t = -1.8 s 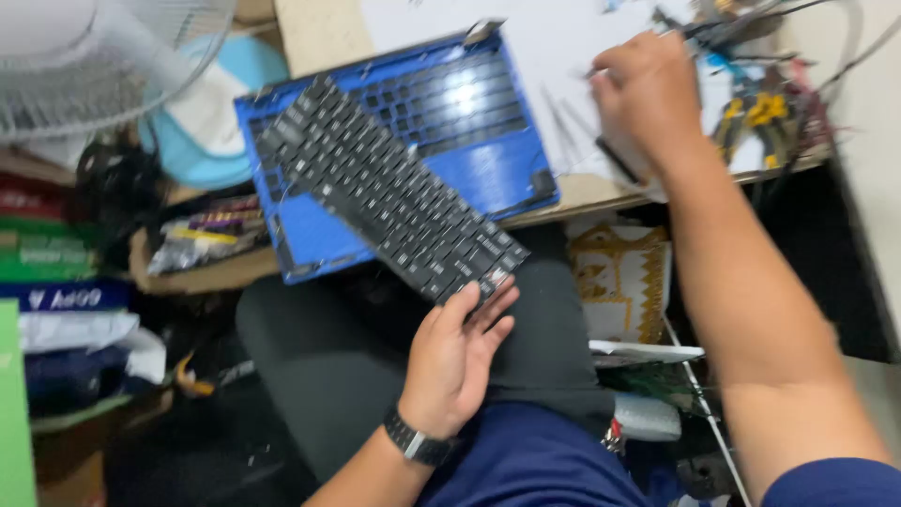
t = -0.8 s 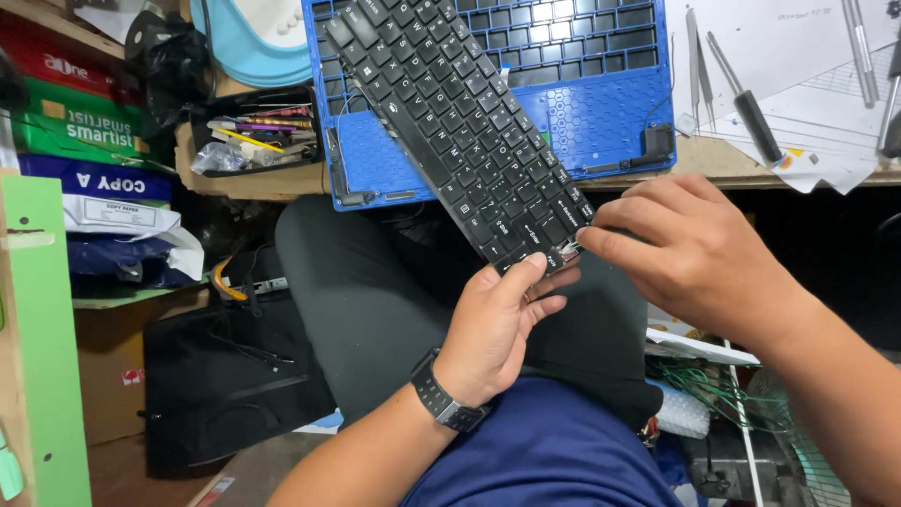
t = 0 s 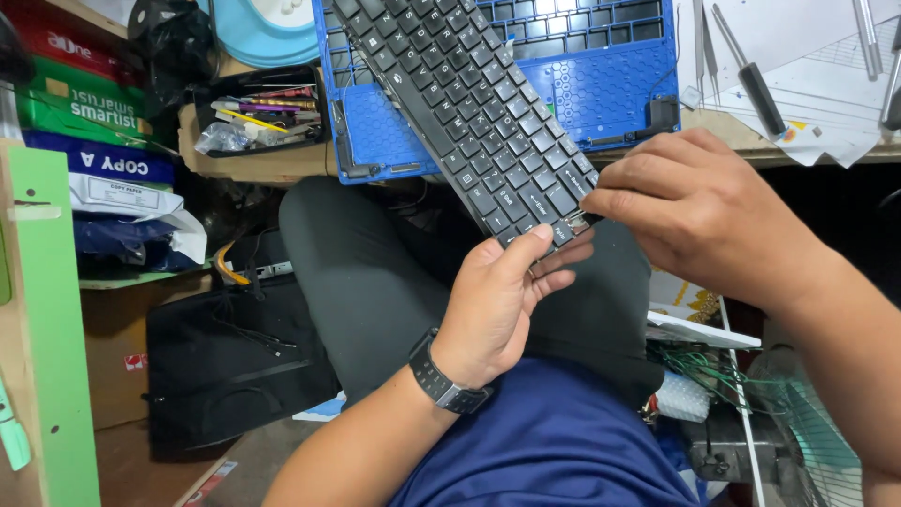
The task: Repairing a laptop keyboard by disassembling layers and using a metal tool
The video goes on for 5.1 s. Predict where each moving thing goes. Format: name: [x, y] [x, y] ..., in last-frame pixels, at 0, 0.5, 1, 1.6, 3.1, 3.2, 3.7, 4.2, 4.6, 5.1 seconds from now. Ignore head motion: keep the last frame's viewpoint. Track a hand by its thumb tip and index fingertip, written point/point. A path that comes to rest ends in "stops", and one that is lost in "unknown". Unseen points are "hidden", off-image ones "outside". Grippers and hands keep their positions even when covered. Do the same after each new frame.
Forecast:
metal tweezers: [581, 213] [583, 216] [580, 215] [579, 215] [602, 221] [603, 223] [595, 223] [593, 223] [593, 224] [591, 231]
right hand: [627, 197]/[591, 201] [632, 192]/[591, 204] [624, 194]/[590, 205] [628, 183]/[589, 203] [643, 205]/[617, 209] [643, 204]/[616, 210] [635, 200]/[607, 214] [635, 199]/[609, 211] [642, 210]/[607, 214] [626, 220]/[598, 220]

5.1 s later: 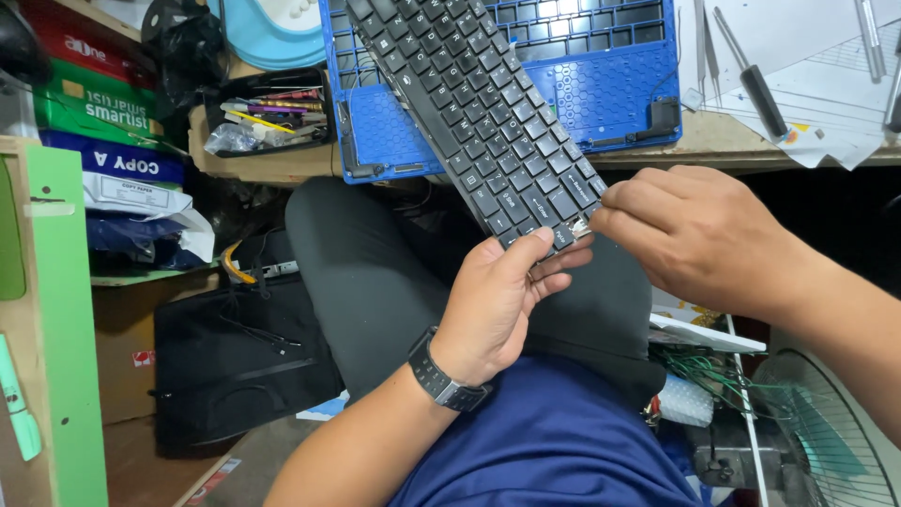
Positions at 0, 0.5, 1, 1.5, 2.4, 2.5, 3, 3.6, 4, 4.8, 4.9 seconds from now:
metal tweezers: [591, 231] [588, 237] [584, 234] [590, 232] [583, 232] [583, 232] [583, 224] [582, 221] [584, 221] [790, 46] [792, 38]
right hand: [626, 221]/[598, 220] [624, 225]/[599, 226] [622, 232]/[592, 225] [622, 229]/[602, 229] [621, 220]/[593, 225] [624, 222]/[593, 225] [617, 213]/[593, 217] [615, 209]/[591, 215] [612, 209]/[594, 213] [800, 59]/[792, 43] [797, 47]/[788, 36]

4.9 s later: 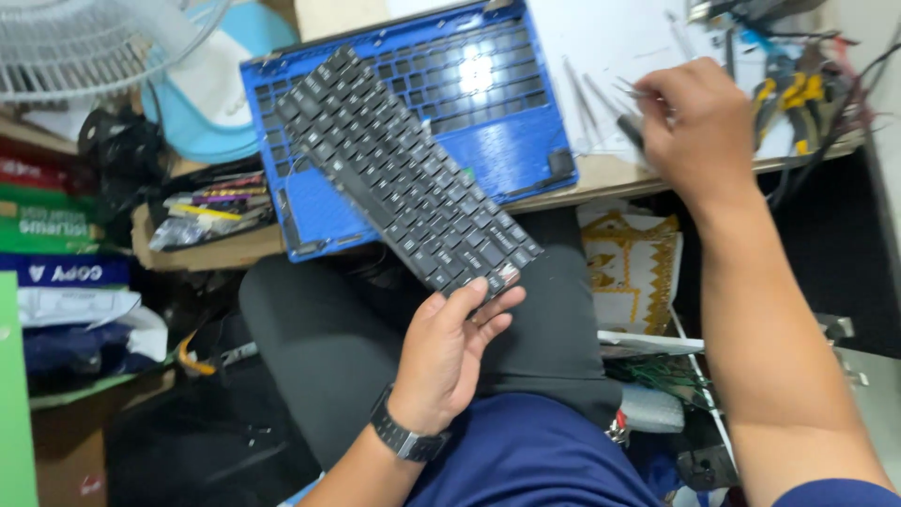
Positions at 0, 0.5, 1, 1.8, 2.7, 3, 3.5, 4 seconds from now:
small keycap: [581, 145] [585, 149] [587, 148] [541, 245] [534, 253] [549, 251] [555, 233] [526, 252]
left hand: [485, 282]/[497, 279] [485, 285]/[499, 279] [487, 284]/[502, 280] [489, 276]/[509, 264] stops
right hand: [650, 97]/[640, 90] [606, 148]/[585, 142] [594, 142]/[595, 139] [547, 253]/[537, 230] [544, 263]/[541, 245] [557, 237]/[556, 241] [565, 235]/[577, 239] [540, 248]/[536, 242]

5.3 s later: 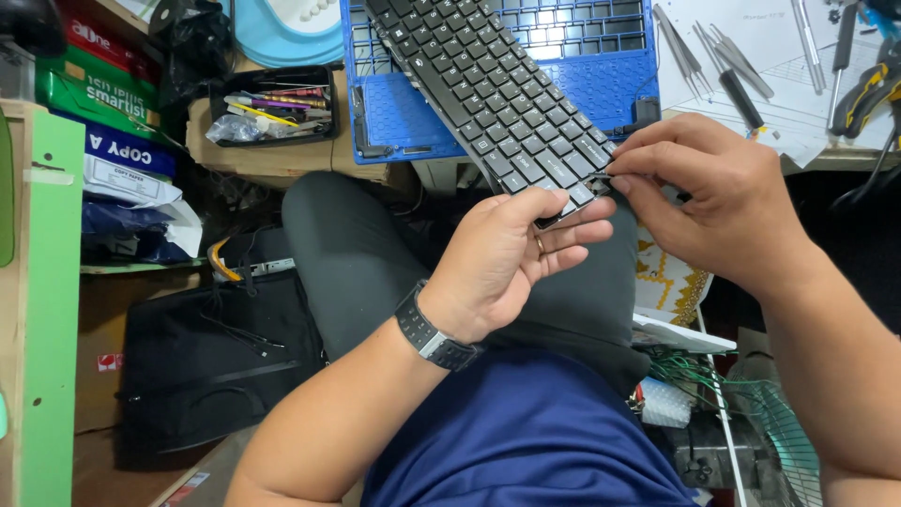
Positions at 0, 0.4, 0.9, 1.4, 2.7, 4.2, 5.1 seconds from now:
black laptop keyboard: [489, 96] [488, 96] [489, 96] [489, 97] [486, 99] [480, 94] [475, 63]
left hand: [566, 199]/[565, 208] [567, 195]/[569, 205] [568, 198]/[595, 191] [568, 203]/[587, 202] [563, 205]/[572, 208] [554, 201]/[573, 211] [506, 140]/[577, 147]
right hand: [619, 172]/[618, 177] [626, 174]/[617, 178] [633, 181]/[619, 177] [634, 184]/[609, 175] [614, 189]/[603, 180] [605, 188]/[592, 180] [593, 92]/[581, 103]

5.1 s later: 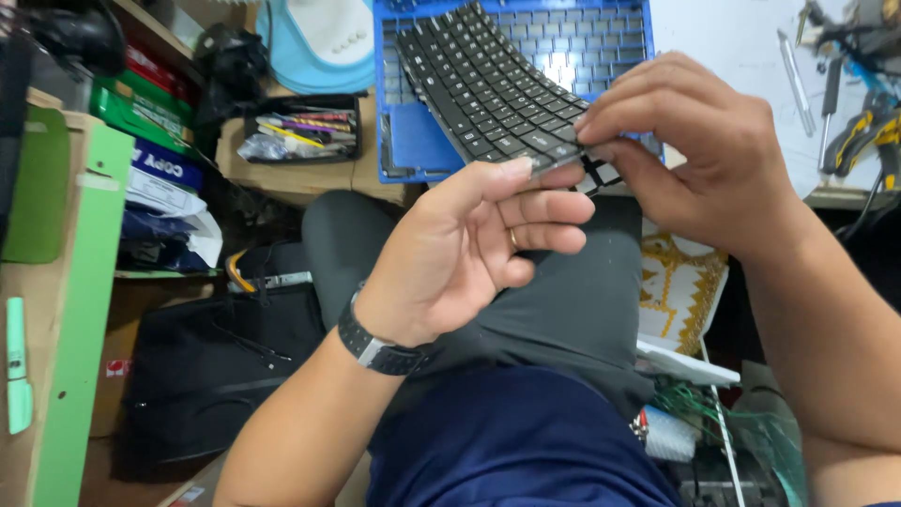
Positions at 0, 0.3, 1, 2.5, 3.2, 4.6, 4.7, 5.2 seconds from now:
black laptop keyboard: [496, 101] [506, 45] outside outside outside [603, 151] [599, 160] [602, 175]
left hand: [521, 167]/[583, 177] [490, 123]/[513, 178] outside outside outside [598, 89]/[599, 94] [603, 89]/[602, 94] [606, 90]/[611, 96]
right hand: [597, 130]/[587, 139] [609, 25]/[593, 29] outside outside outside [695, 70]/[657, 108] [672, 78]/[649, 101] [640, 96]/[653, 66]

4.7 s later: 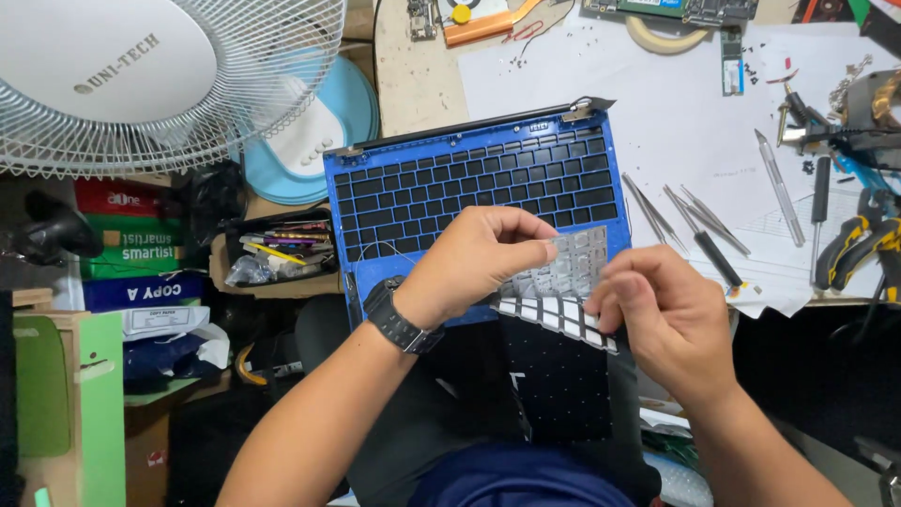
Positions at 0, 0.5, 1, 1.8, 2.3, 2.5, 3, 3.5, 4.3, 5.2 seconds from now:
left hand: [556, 251]/[558, 249] [558, 256]/[566, 256] [555, 253]/[561, 238] [556, 247]/[562, 220] [556, 247]/[559, 222] [555, 248]/[559, 223] [551, 249]/[555, 222] [547, 249]/[550, 221] [547, 250]/[556, 224] [555, 250]/[564, 223]
right hand: [621, 270]/[603, 278] [596, 259]/[608, 223] [581, 248]/[573, 239] [576, 247]/[571, 222] [578, 244]/[569, 229] [579, 244]/[571, 230] [579, 243]/[571, 230] [570, 241]/[564, 229] [576, 252]/[570, 222] [569, 257]/[571, 224]

